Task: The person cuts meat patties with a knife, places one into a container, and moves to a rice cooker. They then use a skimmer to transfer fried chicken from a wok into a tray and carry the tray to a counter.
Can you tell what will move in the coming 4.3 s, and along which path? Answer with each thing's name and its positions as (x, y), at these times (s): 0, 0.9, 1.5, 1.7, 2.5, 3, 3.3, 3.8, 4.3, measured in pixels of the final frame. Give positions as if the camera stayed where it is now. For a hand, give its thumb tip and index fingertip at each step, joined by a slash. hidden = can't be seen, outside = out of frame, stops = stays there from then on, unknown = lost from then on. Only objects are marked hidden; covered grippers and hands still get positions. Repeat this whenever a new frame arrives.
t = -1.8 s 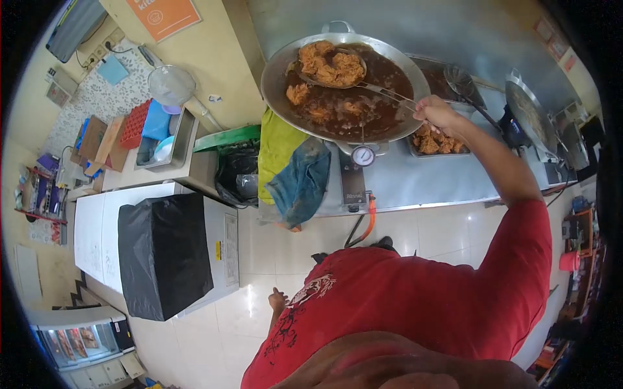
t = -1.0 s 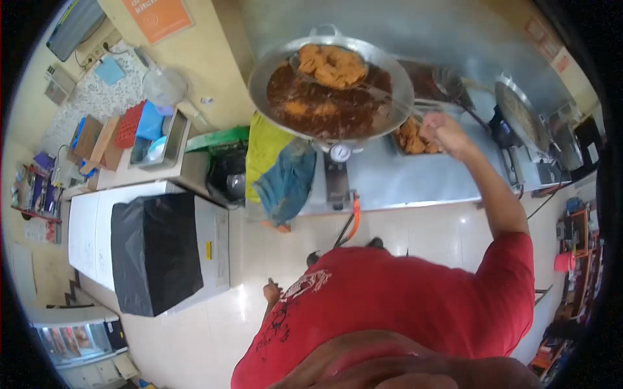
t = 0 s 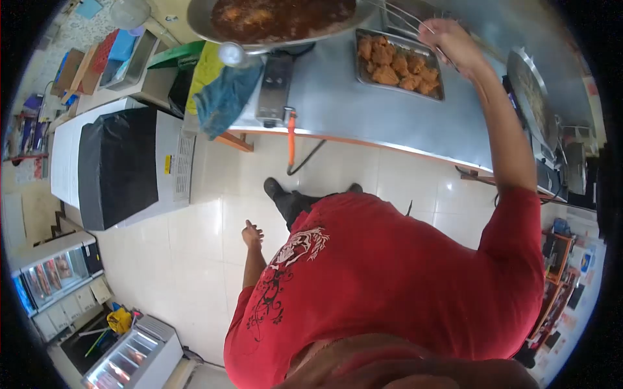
long-handled mesh skimmer: (389, 10) (447, 60) (441, 49) (439, 49) (482, 42) (453, 14) (464, 6) outside outside
large scoop of fried chicken pieces: (353, 7) (419, 53) (415, 60) (413, 60) (408, 65) stops
left hand: (247, 218)/(258, 224) (302, 216)/(312, 225) (291, 181)/(297, 196) (294, 177)/(299, 190) (330, 205)/(336, 212) (323, 230)/(328, 237) (298, 225)/(303, 232) (217, 210)/(223, 217) (238, 226)/(246, 233)
right hand: (423, 32)/(424, 35) (527, 106)/(525, 101) (525, 56)/(521, 56) (527, 45)/(521, 47) unknown

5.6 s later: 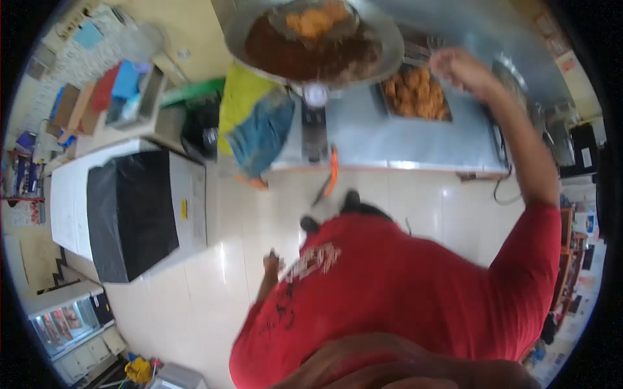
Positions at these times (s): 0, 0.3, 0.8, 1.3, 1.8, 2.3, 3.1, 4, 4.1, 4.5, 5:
long-handled mesh skimmer: (341, 27) (357, 39) (471, 67) (509, 71) (450, 87) (445, 75) (451, 41) outside outside (371, 42) (311, 35)
small scoop of fried chicken pieces: (315, 20) (326, 34) (369, 51) (404, 68) (430, 85) (408, 80) (409, 90) hidden hidden hidden hidden
left hand: (270, 245)/(277, 253) (274, 240)/(281, 247) (317, 249)/(322, 254) (358, 247)/(363, 256) (328, 213)/(332, 224) (316, 221)/(320, 231) (345, 229)/(349, 236) (266, 233)/(271, 239) (257, 237)/(262, 243) (275, 248)/(282, 252) (264, 244)/(271, 250)
right hand: (446, 66)/(442, 63) (459, 80)/(457, 79) (484, 81)/(481, 79) (530, 90)/(526, 82) (518, 101)/(514, 93) (521, 79)/(515, 70) (498, 59)/(495, 54) (488, 33)/(483, 17) (464, 28)/(455, 13) (456, 73)/(451, 64) (395, 51)/(394, 50)

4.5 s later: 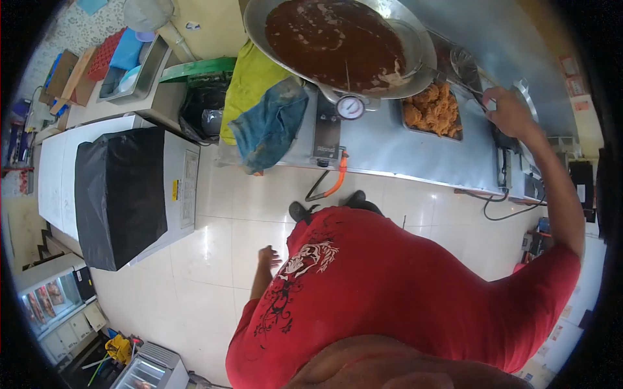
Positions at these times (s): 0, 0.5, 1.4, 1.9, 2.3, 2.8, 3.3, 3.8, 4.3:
long-handled mesh skimmer: (414, 56) (351, 35) (400, 8) (431, 33) (501, 84) (462, 59) (475, 79) (469, 61) (453, 56)
left hand: (269, 243)/(275, 248) (259, 240)/(265, 245) (348, 252)/(343, 254) (338, 240)/(333, 243) (311, 217)/(311, 222) (341, 242)/(340, 247) (356, 257)/(350, 257) (354, 238)/(350, 242) (325, 240)/(324, 239)
right hand: (494, 114)/(490, 102) (441, 76)/(439, 74) (482, 54)/(480, 52) (513, 87)/(509, 79) (529, 106)/(522, 98) (502, 96)/(500, 92) (497, 107)/(496, 102) (504, 110)/(501, 100) (483, 101)/(481, 94)

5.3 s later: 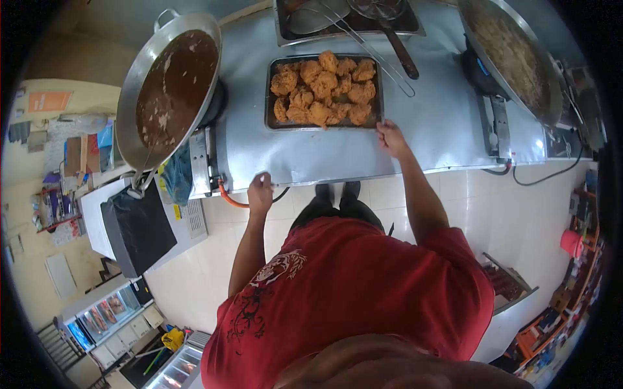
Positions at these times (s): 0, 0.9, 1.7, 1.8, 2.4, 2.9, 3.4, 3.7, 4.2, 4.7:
metal tray of fried chicken: (323, 91) (466, 214) (562, 286) (564, 291) (565, 308) (563, 318) (556, 330) (551, 340) (540, 352) (532, 355)
left hand: (268, 174)/(266, 174) (432, 182)/(426, 195) (584, 253)/(577, 256) (585, 263)/(579, 263) (582, 289)/(579, 288) (577, 303)/(575, 302) (569, 317)/(567, 316) (563, 329)/(561, 328) (550, 345)/(550, 342) (535, 358)/(535, 355)
right hand: (377, 123)/(381, 127) (474, 274)/(475, 269) (546, 317)/(546, 317) (548, 318)/(547, 317) (555, 323)/(554, 324) (557, 328)/(556, 328) (550, 338)/(550, 338) (546, 347)/(546, 347) (536, 356)/(536, 356) (537, 353)/(536, 353)

